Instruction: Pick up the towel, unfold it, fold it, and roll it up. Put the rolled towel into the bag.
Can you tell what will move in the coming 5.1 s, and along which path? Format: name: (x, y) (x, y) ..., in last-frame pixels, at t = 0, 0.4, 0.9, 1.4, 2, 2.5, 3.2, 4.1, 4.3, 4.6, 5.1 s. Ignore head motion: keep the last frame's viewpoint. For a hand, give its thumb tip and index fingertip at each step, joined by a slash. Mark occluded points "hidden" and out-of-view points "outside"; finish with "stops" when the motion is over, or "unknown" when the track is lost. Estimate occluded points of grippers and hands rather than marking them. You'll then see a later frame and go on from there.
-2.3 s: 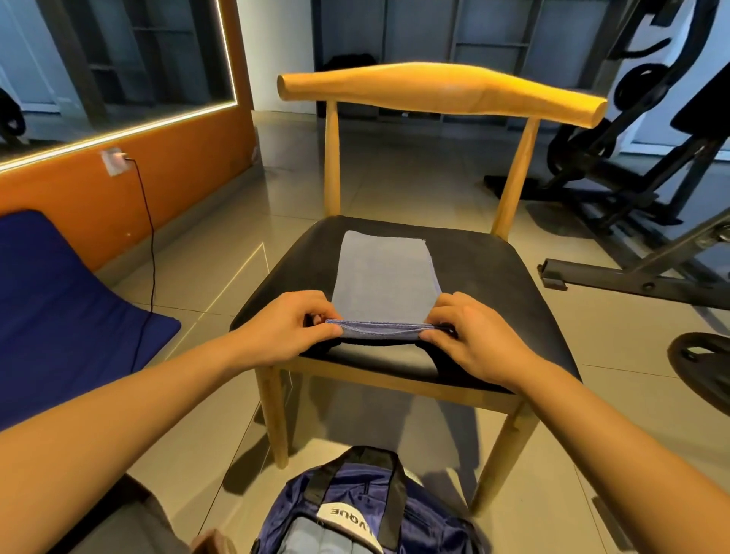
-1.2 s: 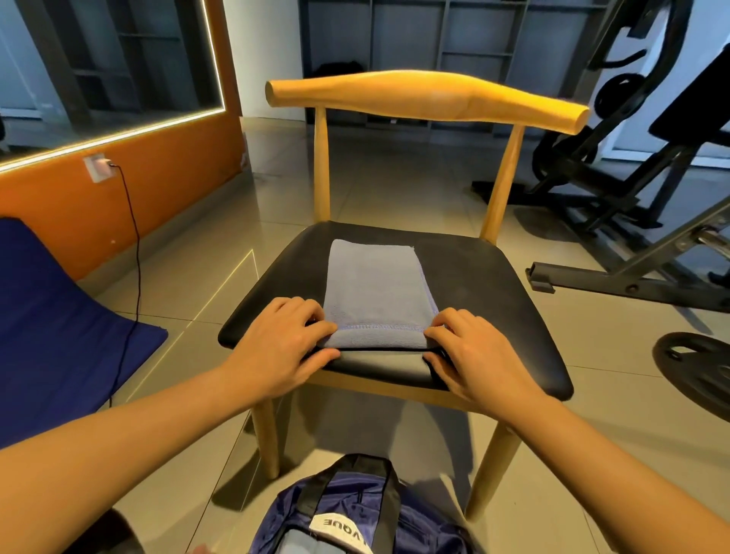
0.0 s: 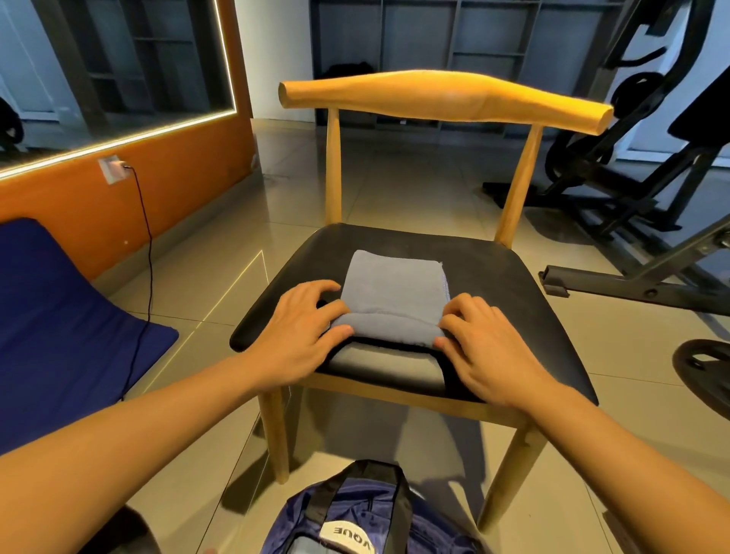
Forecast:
blue-grey towel: (394, 300) (395, 306) (396, 299) (403, 291) (400, 282) (402, 278) (403, 272) (431, 425) (431, 505) outside outside
left hand: (350, 323)/(350, 319) (353, 305)/(339, 325) (376, 326)/(378, 314) (387, 299)/(389, 294) (391, 278)/(393, 283) (393, 260)/(390, 271) (386, 248)/(372, 265) (438, 348)/(392, 365) (449, 431)/(408, 452) (436, 524)/(399, 528) (426, 530)/(405, 542)
right hand: (436, 334)/(443, 338) (436, 320)/(452, 325) (419, 326)/(423, 315) (424, 288)/(420, 292) (415, 282)/(416, 281) (416, 266)/(414, 277) (422, 253)/(419, 269) (418, 420)/(408, 406) (429, 492)/(418, 472) outside outside

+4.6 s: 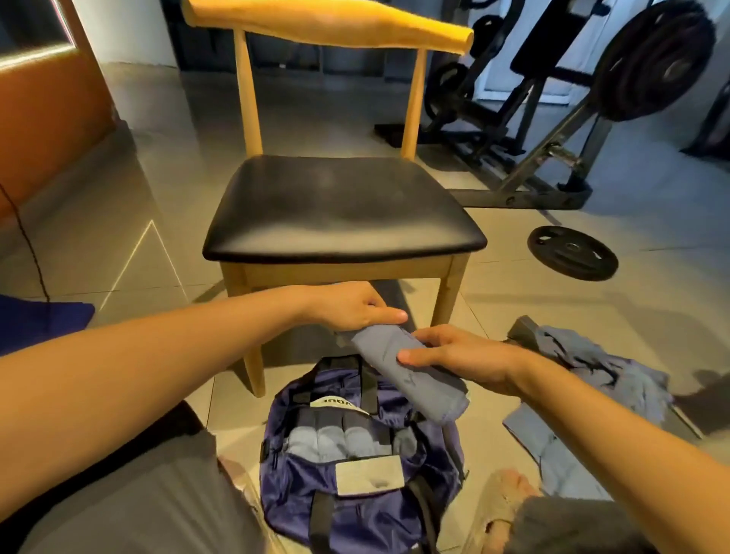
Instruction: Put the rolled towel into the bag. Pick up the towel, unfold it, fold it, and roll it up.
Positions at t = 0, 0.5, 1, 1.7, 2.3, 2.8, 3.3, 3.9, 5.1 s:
blue-grey towel: (408, 370) (410, 420) (414, 457) (379, 411) (386, 431) (391, 440) (394, 442) (387, 439) hidden
navy duffel bag: (358, 457) (358, 457) (361, 454) (358, 446) (360, 449) (358, 451) (364, 452) (365, 446) (398, 440)
left hand: (409, 316)/(383, 337) (393, 365)/(380, 378) (380, 405)/(373, 409) (385, 380)/(373, 390) (391, 428)/(368, 405) (393, 441)/(376, 415) (396, 440)/(375, 415) (396, 423)/(380, 412) (529, 399)/(529, 401)
right hand: (396, 352)/(391, 359) (411, 411)/(419, 429) (422, 450)/(427, 457) (388, 411)/(387, 414) (405, 430)/(402, 431) (425, 448)/(410, 413) (421, 457)/(425, 458) (428, 463)/(435, 471) (578, 422)/(579, 433)

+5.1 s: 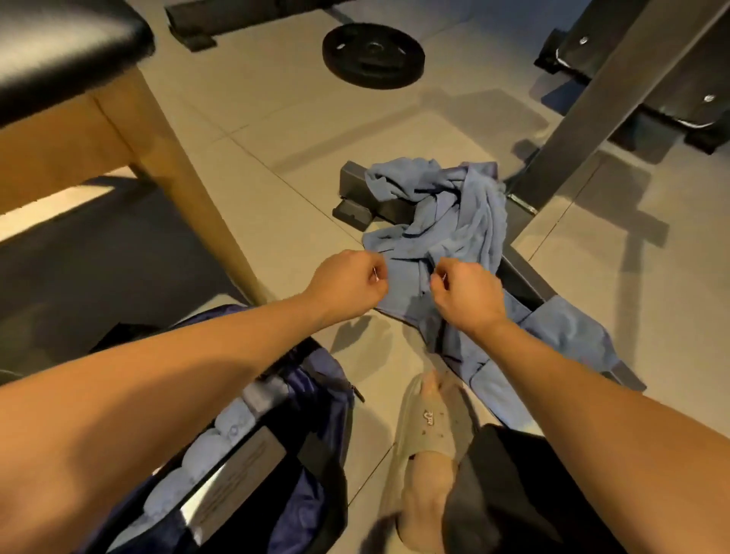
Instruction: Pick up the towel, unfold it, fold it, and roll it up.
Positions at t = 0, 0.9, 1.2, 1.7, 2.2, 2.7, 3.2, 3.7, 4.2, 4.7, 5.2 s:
blue-grey towel: (459, 226) (453, 186) (438, 104) outside hidden hidden hidden hidden outside outside hidden
left hand: (381, 281)/(381, 283) (395, 148)/(394, 146) outside unknown
right hand: (439, 274)/(444, 285) (514, 139)/(537, 129) outside unknown

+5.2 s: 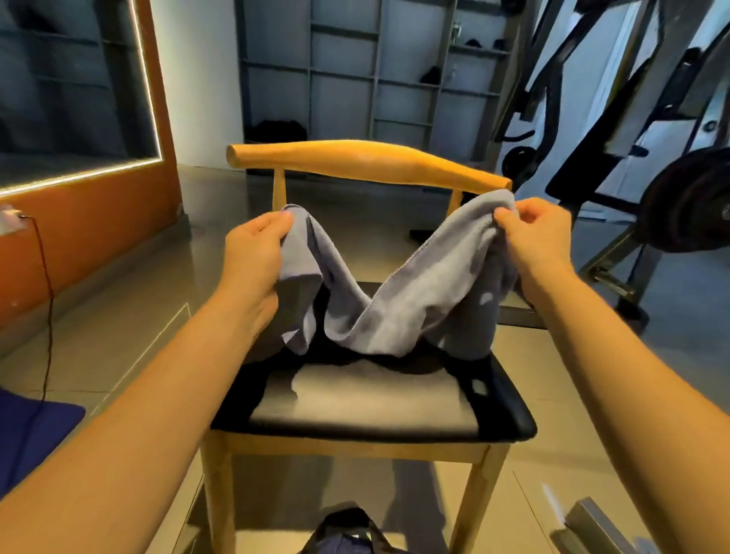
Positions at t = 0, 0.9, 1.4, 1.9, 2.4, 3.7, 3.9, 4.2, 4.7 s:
blue-grey towel: (394, 306) (400, 351) (417, 356) (408, 361) (413, 362) (430, 354) (417, 355) (417, 351) (400, 318)
left hand: (295, 217)/(303, 219) (388, 278)/(396, 272) (391, 303)/(402, 277) (385, 285)/(395, 270) (390, 289)/(405, 257) (397, 360)/(396, 348) (406, 385)/(413, 383) (432, 390)/(413, 387) (330, 296)/(333, 296)
right hand: (495, 212)/(496, 223) (407, 284)/(396, 265) (411, 284)/(415, 278) (398, 292)/(397, 293) (395, 290)/(398, 279) (450, 277)/(447, 281) (455, 283)/(447, 284) (464, 280)/(455, 280) (492, 236)/(488, 242)

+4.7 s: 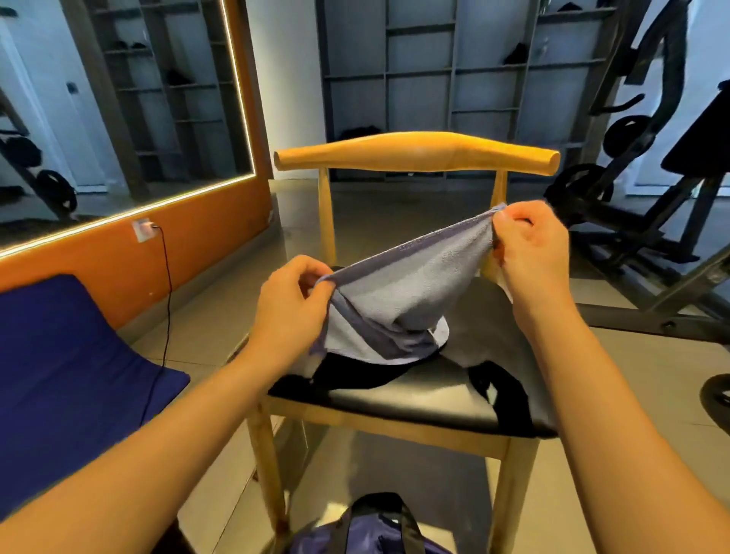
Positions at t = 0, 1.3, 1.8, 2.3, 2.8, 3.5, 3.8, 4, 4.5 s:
blue-grey towel: (397, 297) (365, 257) (351, 252) (345, 225) (379, 355) (363, 349) (361, 344) (354, 341) (347, 328)
left hand: (330, 275)/(332, 275) (254, 185)/(262, 188) (225, 140)/(238, 143) (213, 128)/(228, 123) (322, 269)/(325, 274) (325, 306)/(310, 307) (320, 307)/(309, 307) (303, 305)/(297, 305) (415, 360)/(392, 342)
right hand: (499, 211)/(496, 218) (497, 149)/(481, 164) (496, 75)/(479, 91) (537, 9)/(512, 10) (482, 261)/(472, 265) (453, 287)/(454, 287) (437, 315)/(448, 327) (433, 325)/(442, 330) (435, 338)/(434, 333)

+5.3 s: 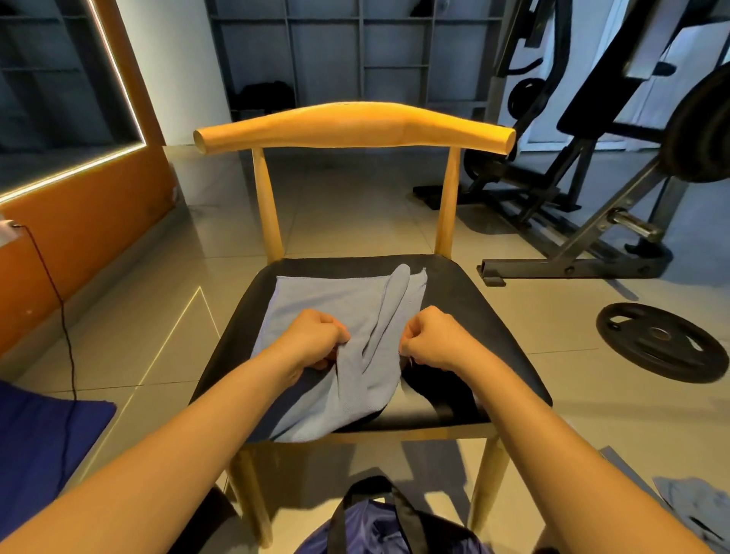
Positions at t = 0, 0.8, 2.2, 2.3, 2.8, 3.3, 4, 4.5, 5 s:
blue-grey towel: (348, 348) (340, 346) (359, 357) (357, 356) (354, 358) (342, 364) (342, 363) (347, 235) (355, 271)
left hand: (343, 337)/(349, 340) (328, 336)/(339, 340) (339, 345)/(348, 349) (345, 348)/(350, 350) (311, 354)/(298, 326) (258, 415)/(217, 432) (220, 414)/(218, 420) (236, 171)/(242, 169) (226, 259)/(234, 262)
right hand: (404, 344)/(411, 353) (382, 349)/(381, 345) (492, 426)/(500, 439) (499, 426)/(503, 442) (441, 419)/(451, 445) (442, 433)/(452, 437) (476, 430)/(483, 420) (459, 161)/(463, 158) (499, 253)/(488, 254)

